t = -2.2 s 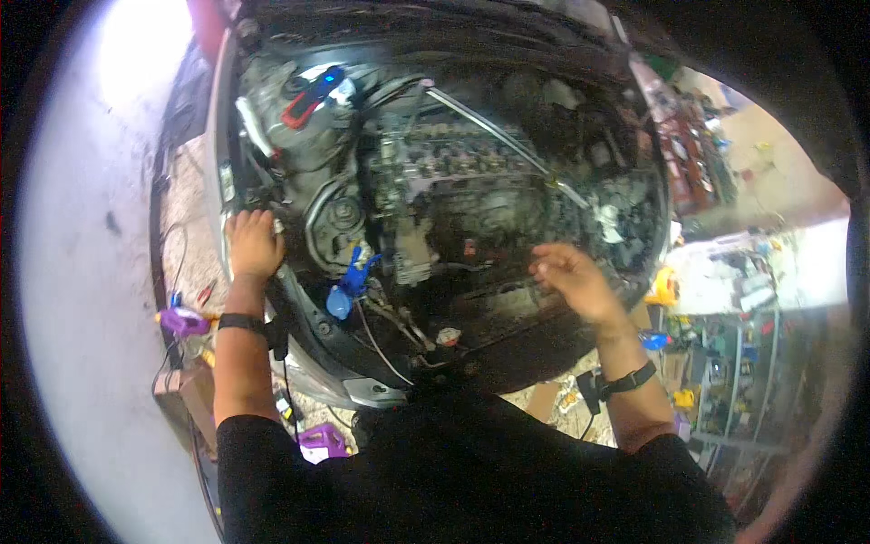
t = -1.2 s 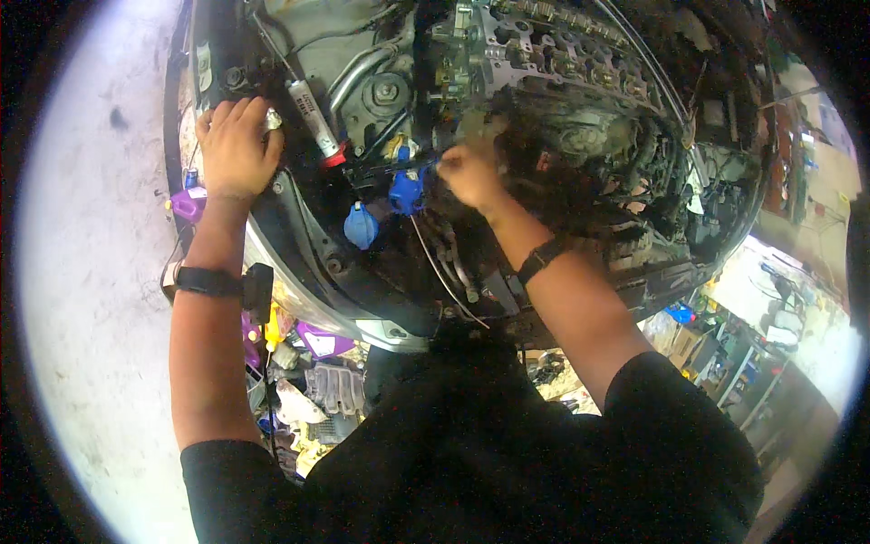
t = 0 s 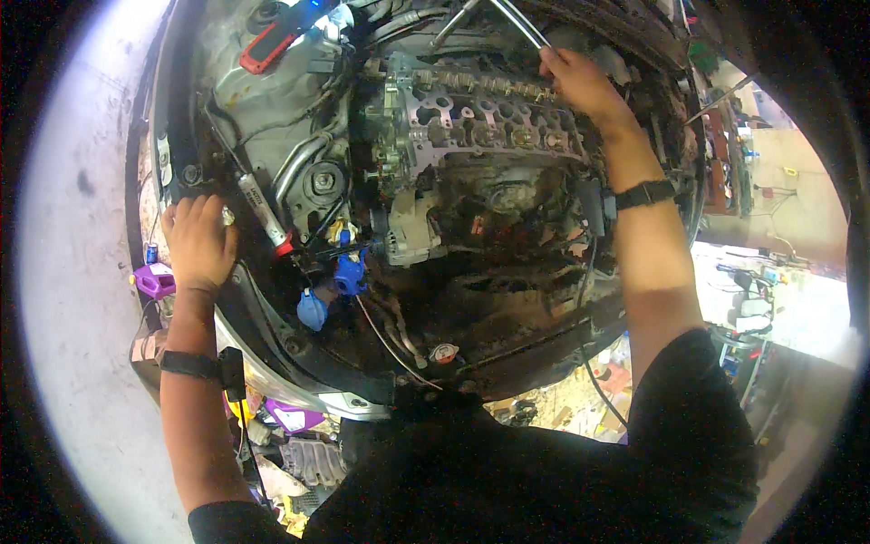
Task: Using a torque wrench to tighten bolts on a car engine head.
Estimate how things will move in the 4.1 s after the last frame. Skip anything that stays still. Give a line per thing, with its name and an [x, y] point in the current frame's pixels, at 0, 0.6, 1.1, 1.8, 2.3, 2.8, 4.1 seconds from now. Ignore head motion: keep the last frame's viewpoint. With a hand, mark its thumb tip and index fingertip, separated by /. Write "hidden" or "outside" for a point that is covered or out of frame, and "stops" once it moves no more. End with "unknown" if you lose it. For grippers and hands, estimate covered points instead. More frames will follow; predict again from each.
chrome beam torque wrench with socket extension: [560, 65] [496, 253] [472, 230] [454, 228] stops
left hand: [225, 228]/[217, 196] [218, 229]/[211, 194] [217, 235]/[208, 199] [214, 243]/[203, 211] [216, 239]/[206, 205] [208, 245]/[197, 209] [206, 247]/[196, 211]
right hand: [543, 51]/[547, 72] [483, 257]/[489, 245] [449, 236]/[453, 224] [444, 182]/[441, 178] [402, 85]/[409, 83] [510, 83]/[514, 81] [494, 95]/[495, 89]

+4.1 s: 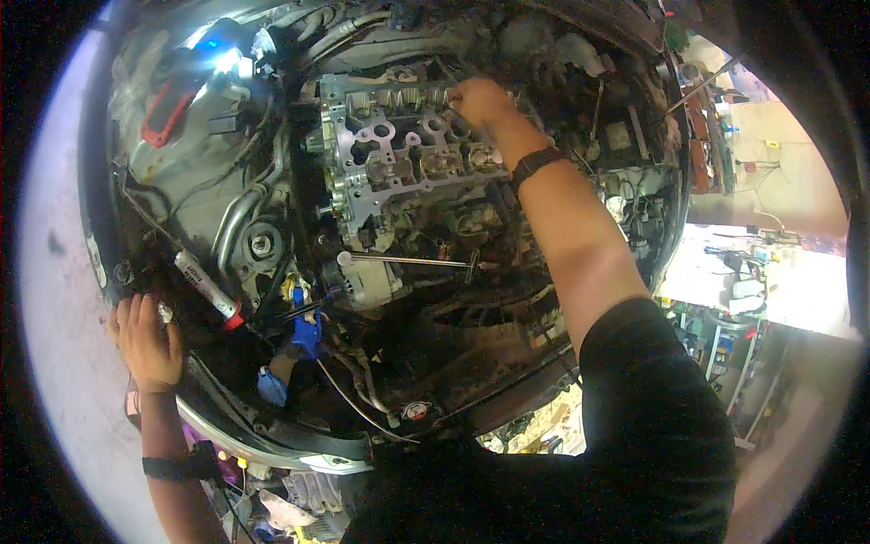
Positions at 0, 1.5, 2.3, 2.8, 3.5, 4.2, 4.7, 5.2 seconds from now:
chrome beam torque wrench with socket extension: [424, 261] [531, 232] [569, 73] [551, 61] [584, 79] [596, 98] [598, 140] [594, 156]
left hand: [163, 328]/[145, 292] [170, 314]/[152, 280] [160, 328]/[141, 297] [160, 334]/[139, 302] [542, 66]/[516, 43] [518, 64]/[518, 46] [504, 70]/[511, 62] [490, 63]/[498, 54]
right hand: [455, 105]/[456, 98] [515, 248]/[527, 240] [556, 78]/[577, 85] [536, 65]/[554, 65] [575, 87]/[591, 57] [637, 152]/[661, 135] [642, 231]/[662, 230] [642, 260]/[646, 262]

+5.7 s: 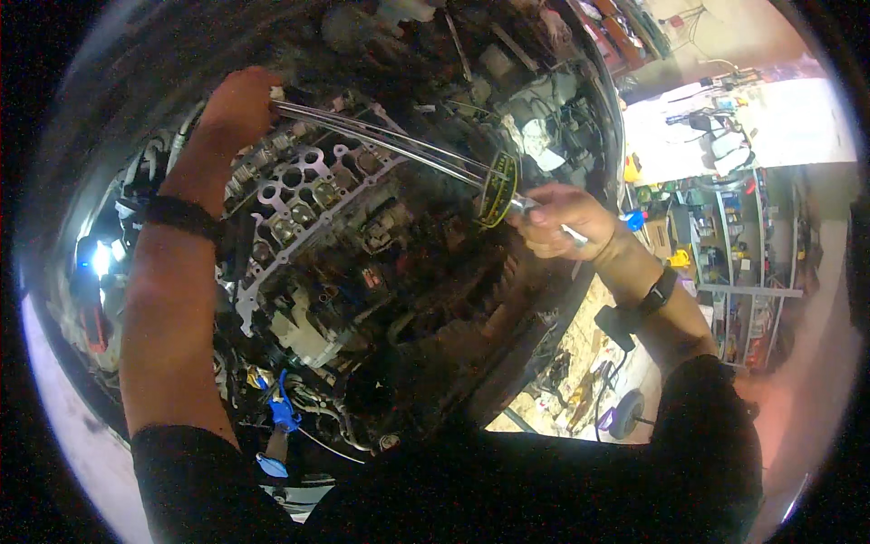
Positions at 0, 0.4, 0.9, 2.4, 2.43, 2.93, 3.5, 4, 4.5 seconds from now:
chrome beam torque wrench with socket extension: [415, 150] [404, 193] [386, 216] [508, 133] [511, 133] [510, 143] [485, 112] [421, 84] [393, 67]
left hand: [268, 104]/[274, 84] [252, 111]/[261, 89] [254, 110]/[266, 88] [296, 179]/[280, 169] [298, 181]/[281, 173] [306, 193]/[293, 186] [281, 171]/[266, 164] [298, 125]/[271, 125] [307, 120]/[286, 136]
right hand: [537, 213]/[522, 224] [502, 275]/[502, 280] [479, 316]/[463, 315] [586, 270]/[588, 266] [586, 273]/[588, 269] [585, 278]/[585, 272] [586, 204]/[589, 193] [542, 94]/[544, 73] [496, 51]/[498, 37]

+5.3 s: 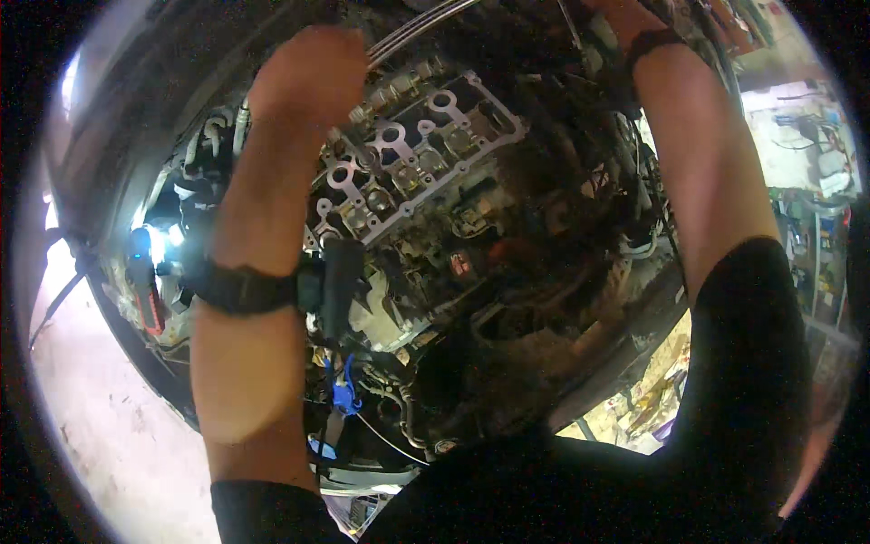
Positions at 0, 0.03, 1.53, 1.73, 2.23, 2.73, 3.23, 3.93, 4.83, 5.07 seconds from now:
chrome beam torque wrench with socket extension: [455, 7] [453, 6] [533, 273] [481, 320] [470, 309] [459, 288] [457, 290] [366, 377] [377, 334] [397, 336]
left hand: [356, 55]/[345, 57] [346, 53]/[335, 56] [360, 37]/[349, 47] [356, 32]/[349, 42] [358, 56]/[356, 52] [255, 146]/[258, 140] [273, 143]/[278, 143] [277, 136]/[278, 133] [269, 155]/[263, 147] [365, 151]/[362, 131]
right hand: outside outside [619, 428]/[609, 413] [537, 487]/[550, 477] [498, 484]/[503, 472] [517, 487]/[516, 480] [457, 498]/[471, 490] [330, 491]/[351, 502] [373, 495]/[385, 486] [417, 486]/[429, 445]

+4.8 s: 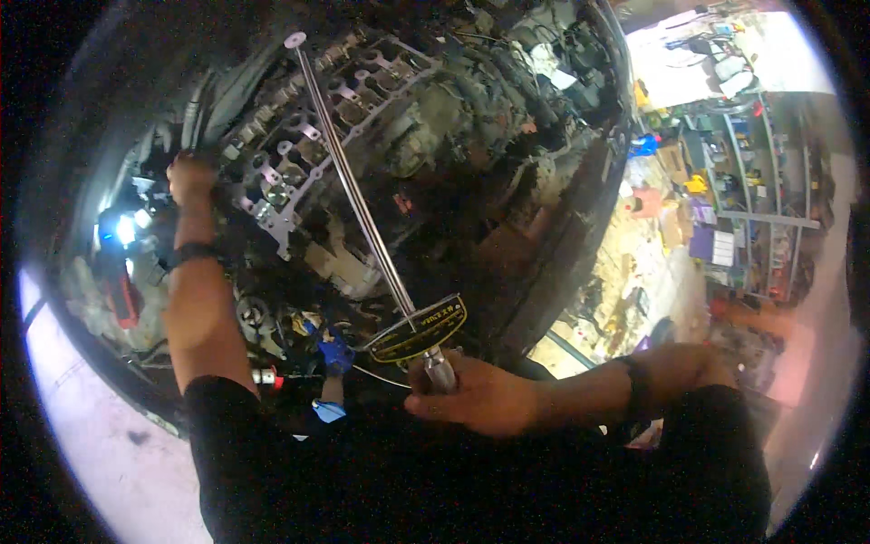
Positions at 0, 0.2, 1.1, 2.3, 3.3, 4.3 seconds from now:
chrome beam torque wrench with socket extension: [364, 218] [386, 199] [544, 90] [410, 53] outside [350, 25]
left hand: [206, 154]/[197, 150] [306, 111]/[300, 98] [240, 124]/[229, 123] [229, 40]/[248, 59] [214, 57]/[211, 70] [190, 167]/[194, 162]
right hand: [410, 402]/[417, 393] [453, 355]/[443, 319] [611, 290]/[596, 263] [534, 59]/[551, 46] outside outside

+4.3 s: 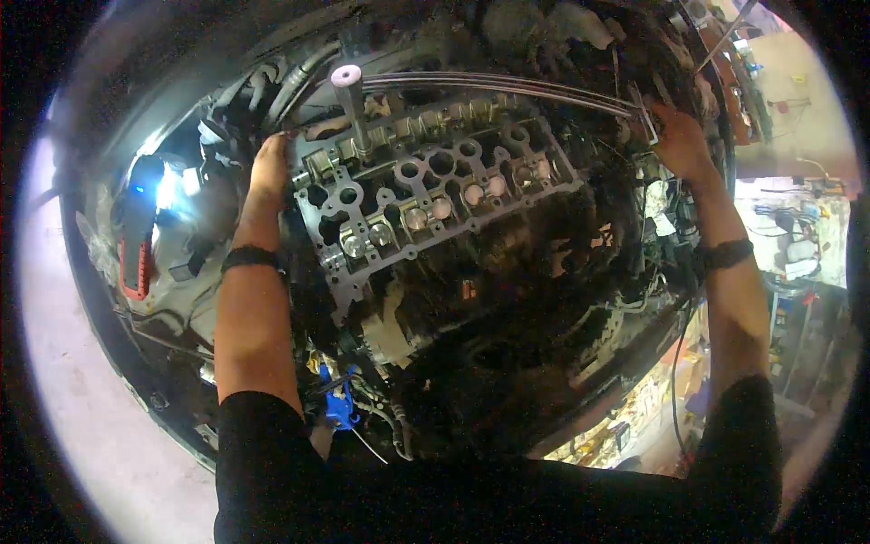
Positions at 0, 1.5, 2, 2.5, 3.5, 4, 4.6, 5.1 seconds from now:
chrome beam torque wrench with socket extension: [517, 86] [499, 250] [446, 297] [396, 308] [554, 237] [639, 259] [636, 285] [699, 416]
left hand: [282, 138]/[289, 132] [287, 125]/[290, 129] [308, 120]/[320, 125] [310, 117]/[326, 121] [377, 148]/[372, 137] [395, 190]/[370, 185] [410, 209]/[382, 195] [323, 496]/[319, 490]
right hand: [653, 128]/[653, 106] [593, 425]/[573, 391] [453, 492]/[472, 488] [381, 492]/[400, 500] [622, 412]/[626, 387] [645, 433]/[641, 420] [643, 441]/[637, 430] [623, 525]/[625, 518]

